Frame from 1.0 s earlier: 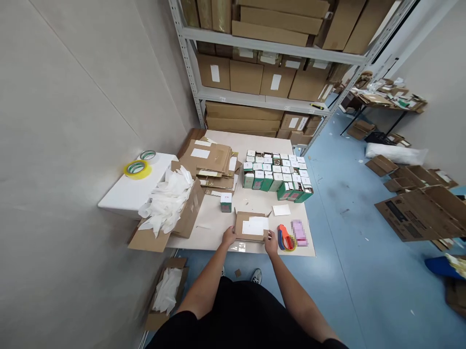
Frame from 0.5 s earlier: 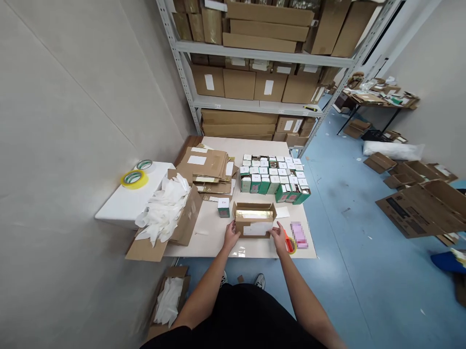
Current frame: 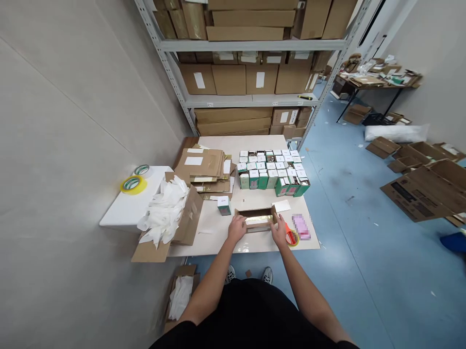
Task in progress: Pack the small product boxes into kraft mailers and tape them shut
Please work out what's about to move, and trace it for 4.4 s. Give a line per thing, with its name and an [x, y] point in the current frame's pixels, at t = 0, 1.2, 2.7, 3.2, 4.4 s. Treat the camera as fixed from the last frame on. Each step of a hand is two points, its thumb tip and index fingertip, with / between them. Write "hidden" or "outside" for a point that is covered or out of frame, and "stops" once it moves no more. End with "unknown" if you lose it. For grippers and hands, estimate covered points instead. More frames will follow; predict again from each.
small kraft cardboard box: [256, 220] [257, 225] [198, 248] [196, 254] [254, 221]
white packing paper wad: hidden hidden hidden [165, 218] [253, 223]
left hand: [243, 224]/[245, 217] [253, 235]/[250, 235] [200, 265]/[199, 265] [201, 267]/[200, 267] [249, 234]/[249, 232]

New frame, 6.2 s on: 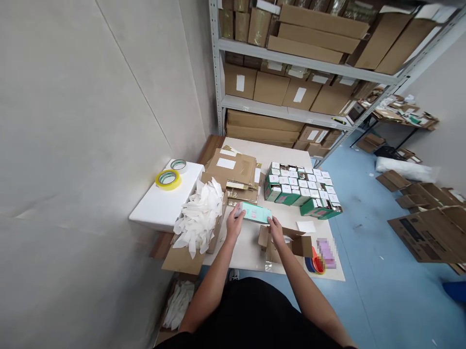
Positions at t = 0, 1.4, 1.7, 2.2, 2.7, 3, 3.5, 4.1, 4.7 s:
small kraft cardboard box: [285, 245] [290, 238] [288, 247] [255, 261] [240, 259] [242, 256] [257, 245] [284, 242] [284, 245]
green and white product box: [256, 213] [284, 238] [282, 247] [250, 260] [243, 254] [246, 252] [254, 244] [275, 240] [275, 240]
white packing paper wad: hidden hidden hidden hidden [225, 205] [224, 204] [260, 227] [281, 240] [281, 240]
left hand: [243, 211]/[239, 203] [277, 250]/[275, 249] [279, 260]/[277, 261] [249, 280]/[248, 280] [237, 277]/[238, 278] [237, 276]/[238, 277] [252, 262]/[253, 263] [272, 254]/[273, 247] [269, 265]/[266, 243]
right hand: [269, 217]/[266, 214] [312, 257]/[309, 245] [307, 253]/[302, 240] [256, 244]/[250, 231] [226, 215]/[220, 211] [223, 211]/[218, 212] [265, 238]/[260, 235] [307, 251]/[306, 239] [302, 258]/[301, 241]

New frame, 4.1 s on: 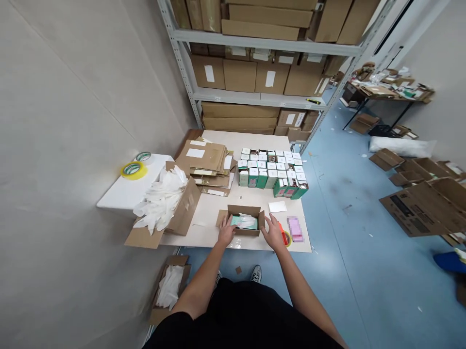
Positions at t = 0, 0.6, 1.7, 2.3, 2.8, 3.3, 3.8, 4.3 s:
orange and blue tape dispenser: [285, 236] [285, 236] [285, 236] [285, 236] [278, 230] [279, 230] [254, 215] [253, 219]
left hand: [236, 233]/[238, 227] [233, 243]/[233, 225] [231, 222]/[235, 210] [235, 226]/[236, 217] [239, 222]/[239, 215] [238, 223]/[237, 214] [241, 224]/[240, 215] [242, 209]/[244, 214]
right hand: [262, 227]/[263, 216] [262, 234]/[264, 220] [257, 225]/[262, 220] [258, 221]/[263, 212] [277, 231]/[279, 231] [275, 233]/[277, 232] [252, 223]/[254, 218] [248, 227]/[250, 221]

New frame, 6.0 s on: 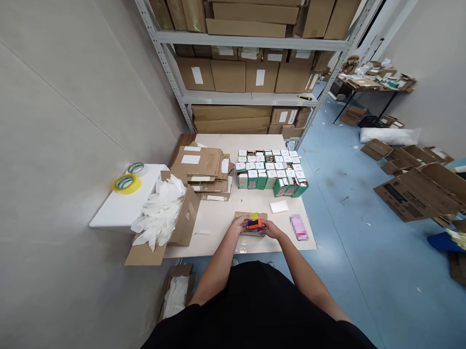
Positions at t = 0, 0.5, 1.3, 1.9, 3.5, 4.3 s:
orange and blue tape dispenser: [255, 224] [256, 223] [254, 223] [257, 220] [246, 218] [253, 219]
right hand: [257, 234]/[254, 226] [258, 234]/[255, 225] [257, 232]/[256, 226] [257, 224]/[258, 222] [247, 221]/[254, 219] [251, 221]/[259, 218]

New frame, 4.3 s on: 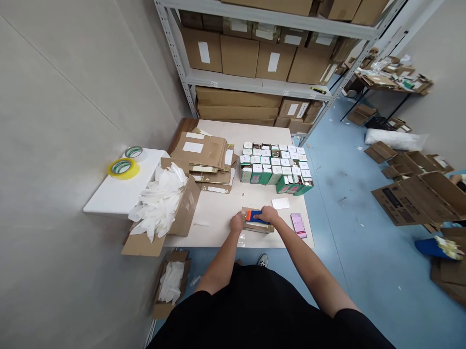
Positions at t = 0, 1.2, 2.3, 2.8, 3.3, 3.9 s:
small kraft cardboard box: [257, 220] [247, 217] [255, 216] [252, 216] [237, 212] [245, 216]
orange and blue tape dispenser: [256, 215] [271, 219] [272, 216] [280, 224] [245, 212] [243, 214]
left hand: [242, 214]/[243, 217] [229, 212]/[231, 214] [247, 206]/[249, 208] [244, 206]/[245, 209] [225, 197]/[225, 197] [233, 208]/[232, 204]
right hand: [253, 217]/[262, 214] [270, 218]/[277, 221] [270, 216]/[278, 217] [278, 223]/[285, 227] [244, 212]/[251, 215] [241, 213]/[250, 213]

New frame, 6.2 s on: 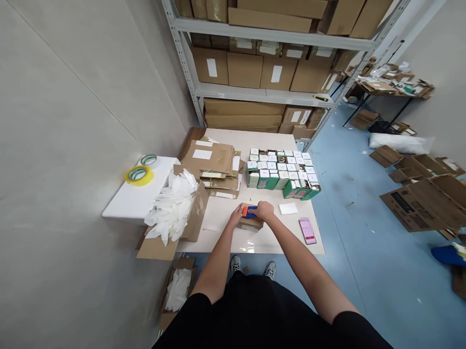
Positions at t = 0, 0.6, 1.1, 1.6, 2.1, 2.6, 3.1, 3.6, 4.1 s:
small kraft cardboard box: [250, 218] [255, 217] [254, 217] [253, 217] [251, 216] [252, 215] [257, 210] stops
orange and blue tape dispenser: [250, 211] [266, 212] [282, 216] [280, 223] [286, 229] [289, 230] stops
left hand: [243, 205]/[242, 203] [246, 206]/[244, 205] [246, 206]/[244, 205] [245, 206]/[243, 205] [245, 206]/[243, 205] [245, 206]/[243, 205] [248, 218]/[247, 205] [255, 206]/[255, 199] [280, 208]/[277, 204]
right hand: [248, 212]/[258, 208] [263, 213]/[272, 209] [280, 216]/[288, 214] [278, 222]/[284, 225] [288, 234]/[289, 229] [264, 216]/[262, 214] [269, 219]/[267, 216] [277, 211]/[279, 200] [295, 212]/[293, 208]

